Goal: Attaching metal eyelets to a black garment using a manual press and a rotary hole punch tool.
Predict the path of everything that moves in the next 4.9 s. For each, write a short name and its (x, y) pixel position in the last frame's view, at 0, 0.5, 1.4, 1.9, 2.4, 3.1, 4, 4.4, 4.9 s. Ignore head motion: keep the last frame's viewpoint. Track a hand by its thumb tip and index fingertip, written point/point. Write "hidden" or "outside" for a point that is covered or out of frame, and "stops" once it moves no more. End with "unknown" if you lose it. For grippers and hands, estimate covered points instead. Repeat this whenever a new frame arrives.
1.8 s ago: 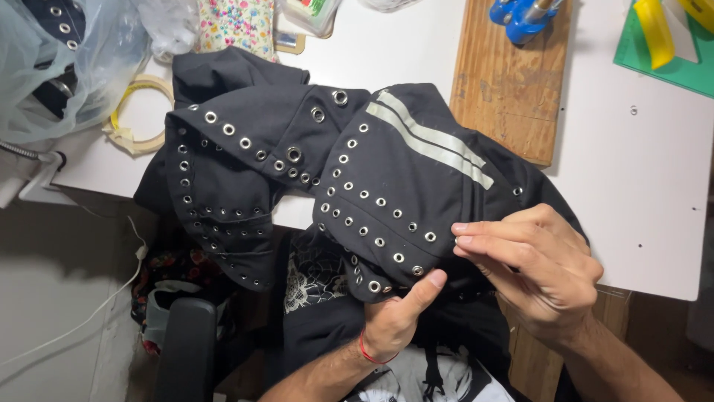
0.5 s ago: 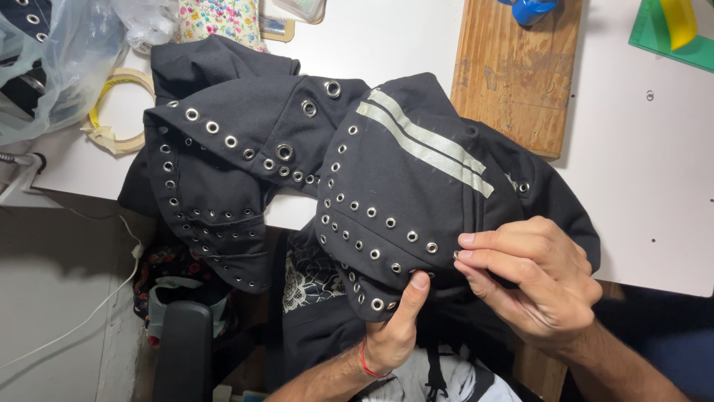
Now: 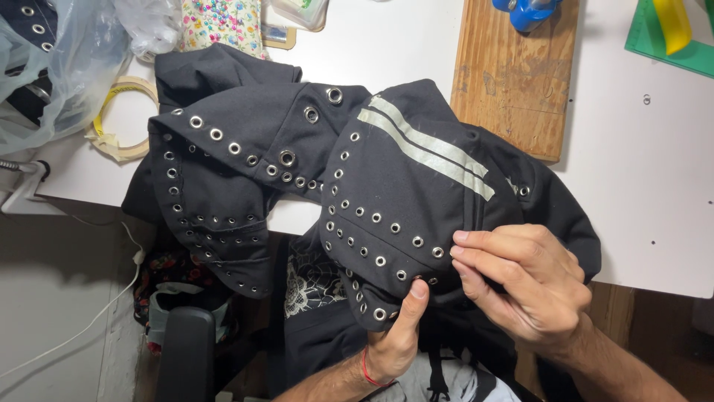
black garment with eyelets: (359, 192) (358, 197) (414, 169) (411, 144) (408, 133) (414, 122) (404, 130) (407, 130) (411, 125)
left hand: (420, 280)/(420, 245) (465, 371)/(483, 341) (606, 71)/(637, 1) (581, 25)/(511, 30) outside outside (522, 6)/outside outside outside
right hand: (456, 255)/(459, 249) (415, 338)/(454, 235) (550, 130)/(538, 125) (540, 67)/(521, 78) outside outside outside outside outside

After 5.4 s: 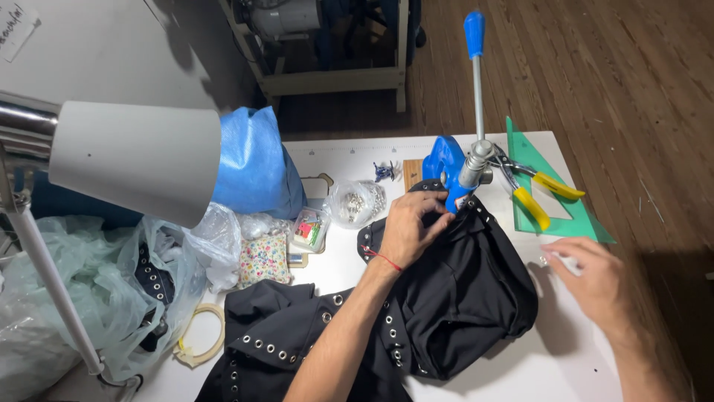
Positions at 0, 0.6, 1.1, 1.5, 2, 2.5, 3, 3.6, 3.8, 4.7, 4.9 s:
small metal washer: (542, 261) (542, 261) (544, 256) (526, 219) (455, 212) (456, 213) (452, 212) hidden hidden hidden hidden
right hand: (548, 258)/(545, 248) (558, 263)/(556, 255) (550, 259)/(547, 262) (532, 222)/(532, 222) (454, 205)/(461, 202) (458, 212)/(464, 209) (454, 212)/(462, 207) (454, 210)/(458, 205) (458, 212)/(459, 205) (459, 213)/(459, 210) (458, 214)/(457, 210)

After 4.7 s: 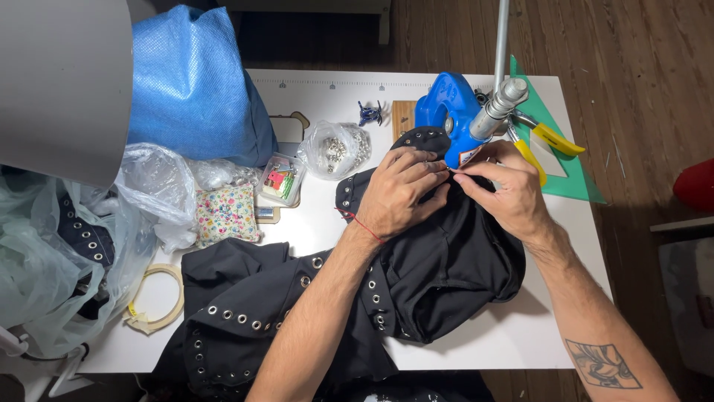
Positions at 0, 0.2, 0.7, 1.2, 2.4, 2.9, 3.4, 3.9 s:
blue-handled press lever: (502, 33) (502, 33) (502, 33) (502, 33) hidden (674, 95) (608, 182) (633, 153)
left hand: (451, 184)/(445, 179) (451, 182)/(445, 177) (453, 187)/(447, 178) (452, 188)/(447, 180) (454, 191)/(450, 176) (454, 194)/(449, 177) stops

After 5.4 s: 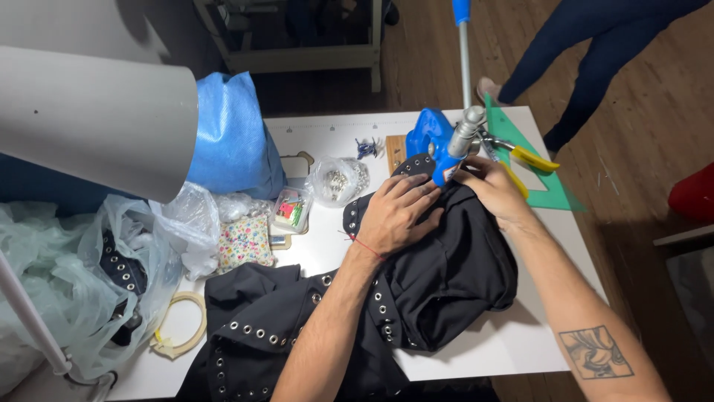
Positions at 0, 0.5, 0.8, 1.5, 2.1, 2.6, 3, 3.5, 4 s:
black garment with eyelets: (379, 288) (389, 298) (368, 312) (365, 314) (361, 315) (368, 335) (360, 336) (366, 329) (363, 331)
left hand: (445, 209)/(440, 192) (454, 238)/(444, 226) (426, 262)/(428, 263) (366, 292)/(407, 281) (336, 321)/(389, 293) (325, 310)/(360, 295) (323, 331)/(326, 306) (394, 364)/(387, 324) outside/(366, 354)
right hand: (450, 170)/(451, 162) (449, 211)/(448, 214) (424, 315)/(418, 312) (435, 364)/(435, 340) (412, 392)/(422, 338) outside (420, 348)/(411, 312) (408, 348)/(387, 319) (416, 374)/(401, 348)

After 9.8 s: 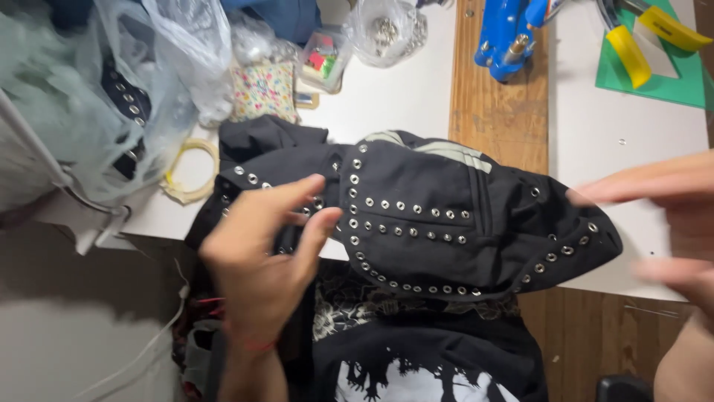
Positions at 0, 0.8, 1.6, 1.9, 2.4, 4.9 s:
black garment with eyelets: (390, 214) (389, 219) (388, 231) (381, 226) (384, 224) (324, 193)
yellow-handled rotary hole punch: (636, 27) (636, 27) (636, 27) (636, 27) (636, 27) (308, 50)
left hand: (331, 210)/(315, 185) (412, 302)/(374, 266) (360, 244)/(376, 214) (361, 238)/(346, 259) (384, 255)/(378, 198) (346, 283)/(353, 251)
right hand: (580, 258)/(568, 212) (474, 272)/(500, 261) (492, 283)/(493, 247) (487, 295)/(483, 237) (617, 50)/(661, 32) (329, 90)/(316, 63)

